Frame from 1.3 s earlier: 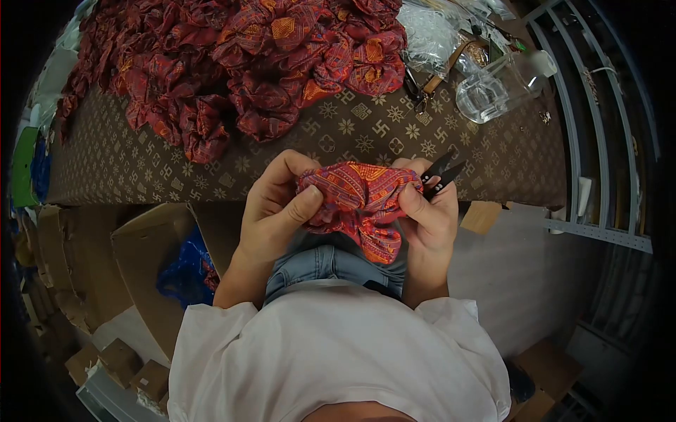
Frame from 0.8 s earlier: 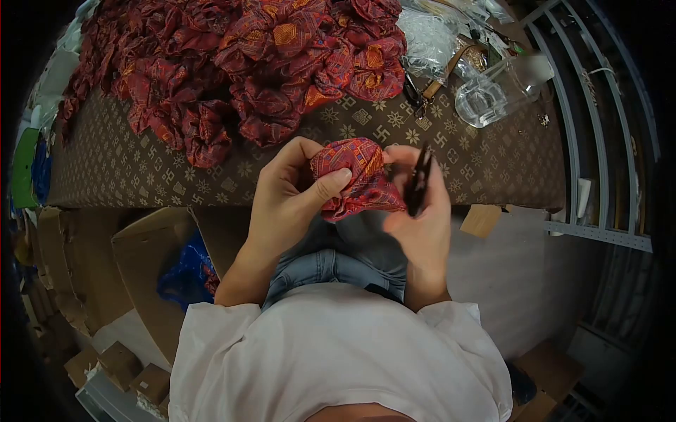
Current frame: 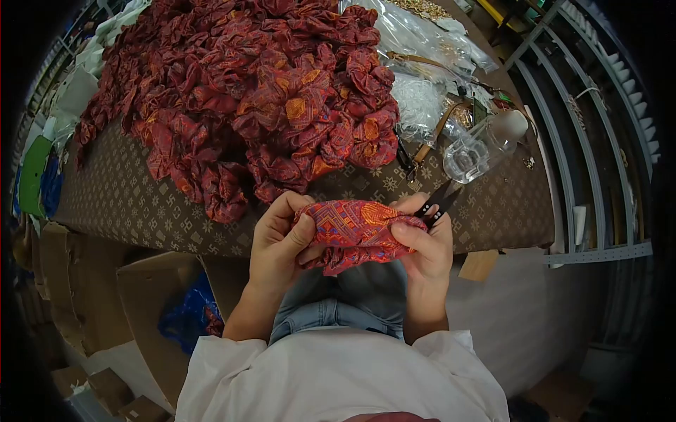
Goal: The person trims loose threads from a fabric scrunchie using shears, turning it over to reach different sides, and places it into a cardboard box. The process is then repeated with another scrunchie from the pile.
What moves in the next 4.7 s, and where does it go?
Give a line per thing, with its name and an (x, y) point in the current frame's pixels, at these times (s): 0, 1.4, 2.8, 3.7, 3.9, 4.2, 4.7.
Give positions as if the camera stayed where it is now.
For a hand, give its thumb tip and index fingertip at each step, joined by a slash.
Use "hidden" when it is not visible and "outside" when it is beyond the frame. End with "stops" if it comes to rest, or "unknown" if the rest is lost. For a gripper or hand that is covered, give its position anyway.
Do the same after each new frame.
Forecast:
red patterned fabric scrunchie: (354, 232) (354, 227) (360, 226) (339, 225) (346, 226) (342, 230) (354, 236)
black thread shears: (437, 204) (416, 192) (414, 188) (416, 214) (430, 219) (429, 227) (414, 245)
left hand: (308, 217)/(310, 217) (329, 197)/(339, 211) (335, 200)/(356, 200) (314, 211)/(320, 215) (317, 229)/(326, 215) (314, 236)/(324, 215) (348, 242)/(348, 223)
right hand: (394, 228)/(398, 209) (381, 215)/(384, 196) (395, 206)/(390, 192) (376, 233)/(383, 210) (384, 231)/(388, 215) (386, 234)/(390, 220) (372, 239)/(380, 227)

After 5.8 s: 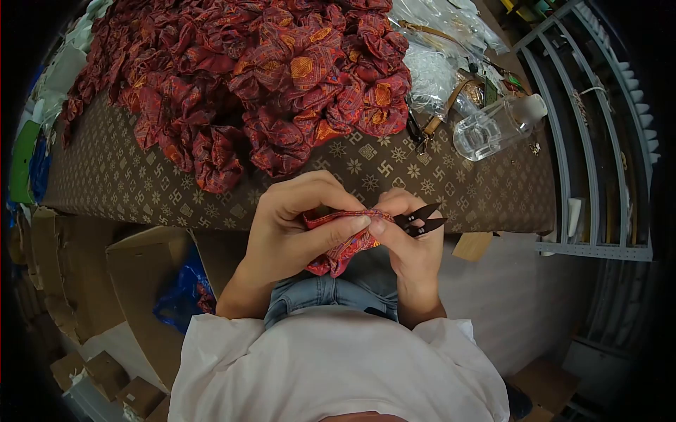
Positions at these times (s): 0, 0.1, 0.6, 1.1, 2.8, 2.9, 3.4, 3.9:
red patterned fabric scrunchie: (344, 241) (345, 240) (347, 233) (338, 248) hidden (337, 247) (342, 244) (354, 230)
black thread shears: (419, 220) (422, 221) (422, 217) (379, 231) (375, 231) (375, 231) (419, 200) (417, 229)
left hand: (359, 227)/(357, 215) (359, 224)/(357, 215) (346, 229)/(342, 221) (348, 242)/(347, 228) unknown
right hand: (369, 226)/(372, 218) (369, 225)/(372, 218) (402, 235)/(404, 191) (387, 252)/(378, 207) (383, 243)/(378, 211) (382, 243)/(377, 210) (404, 218)/(402, 178) (375, 237)/(379, 231)

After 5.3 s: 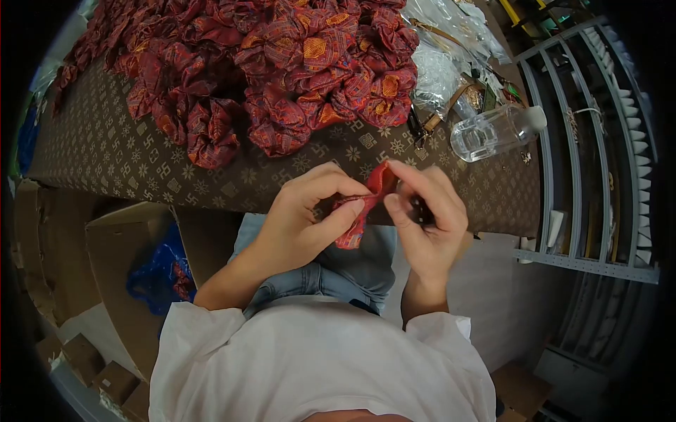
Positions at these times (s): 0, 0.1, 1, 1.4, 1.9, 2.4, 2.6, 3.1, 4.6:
red patterned fabric scrunchie: (361, 206) (349, 232) (343, 245) (339, 246) (333, 247) (334, 247) (335, 246) (333, 251) (327, 249)
black thread shears: (419, 209) (400, 205) (379, 219) (376, 220) (371, 219) (370, 219) (379, 216) (402, 224) (369, 220)
left hand: (353, 204)/(360, 196) (353, 212)/(362, 204) (348, 214)/(355, 205) (350, 222)/(353, 209) (344, 224)/(350, 211) (340, 227)/(346, 212) (342, 228)/(347, 212) (347, 234)/(354, 221) (341, 220)/(348, 213)
right hand: (390, 198)/(397, 176) (377, 195)/(378, 180) (378, 234)/(388, 195) (374, 234)/(383, 196) (369, 235)/(377, 198) (368, 234)/(377, 200) (372, 232)/(384, 196) (370, 230)/(376, 215) (369, 235)/(375, 202)

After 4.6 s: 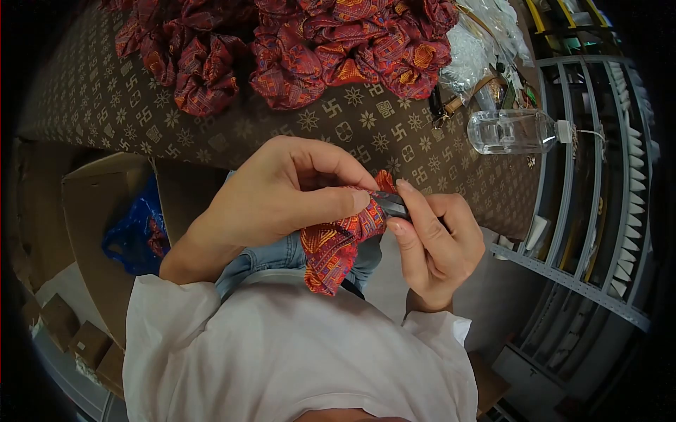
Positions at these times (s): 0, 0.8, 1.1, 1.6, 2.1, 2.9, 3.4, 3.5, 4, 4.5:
red patterned fabric scrunchie: (341, 234) (341, 231) (341, 232) (340, 236) (355, 246) (349, 161) (374, 155) (385, 150) (373, 149) (365, 189)
black thread shears: (393, 205) (398, 204) (394, 202) (421, 198) (441, 191) (410, 157) (454, 150) (458, 151) (471, 160) (459, 165)
left hand: (365, 201)/(371, 193) (364, 200)/(371, 193) (362, 201)/(369, 192) (363, 193)/(372, 187) (367, 207)/(377, 204) (335, 169)/(331, 114) (318, 136)/(321, 92) (324, 149)/(326, 93) (360, 172)/(364, 146) (335, 144)/(351, 148)
right hand: (388, 221)/(405, 185) (395, 221)/(413, 184) (392, 218)/(408, 185) (395, 205)/(390, 185) (416, 202)/(406, 210) (395, 166)/(399, 133) (427, 166)/(421, 132) (432, 163)/(426, 131) (441, 160)/(441, 134) (428, 170)/(425, 167)

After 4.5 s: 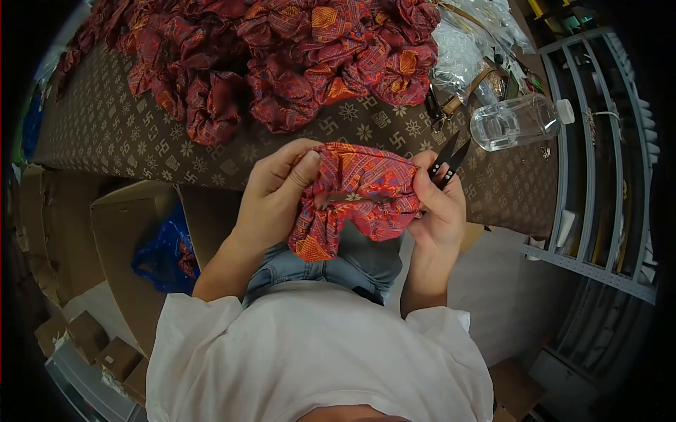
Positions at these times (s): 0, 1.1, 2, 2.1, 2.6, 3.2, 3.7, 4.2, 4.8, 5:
red patterned fabric scrunchie: (354, 197) (161, 236) hidden hidden hidden hidden hidden hidden hidden hidden
black thread shears: (448, 164) (418, 128) (387, 139) (387, 139) (387, 136) (389, 140) (391, 146) (387, 157) stops
left hand: (317, 158)/(336, 160) (153, 246)/(156, 241) (181, 171)/(120, 136) (232, 142)/(170, 75) (300, 96)/(249, 36) (302, 90)/(253, 34) stops
right hand: (416, 172)/(414, 170) (397, 129)/(395, 136) (371, 140)/(372, 143) (371, 141)/(373, 144) (370, 138)/(373, 143) (373, 142)/(377, 147) (374, 145)/(376, 150) (371, 153)/(373, 154) stops

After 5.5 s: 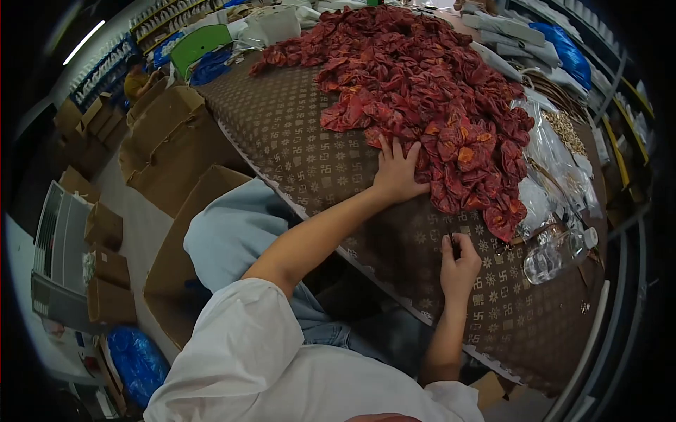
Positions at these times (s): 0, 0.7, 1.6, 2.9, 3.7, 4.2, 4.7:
black thread shears: (455, 246) (455, 245) (458, 244) (522, 231) (527, 247) (532, 248) (530, 254)
red patterned fabric scrunchie: hidden hidden (415, 163) (489, 194) (489, 229) (490, 220) (491, 235)
left hand: (427, 187)/(414, 142) (426, 188)/(415, 143) (422, 189)/(419, 143) (476, 174)/(483, 178) (473, 213)/(481, 220) (474, 217)/(473, 221) (476, 229)/(480, 235)
right hand: (448, 239)/(451, 239) (447, 238)/(451, 239) (450, 236)/(455, 238) (499, 224)/(504, 216) (508, 251)/(509, 236) (512, 248)/(515, 234) (507, 251)/(506, 247)

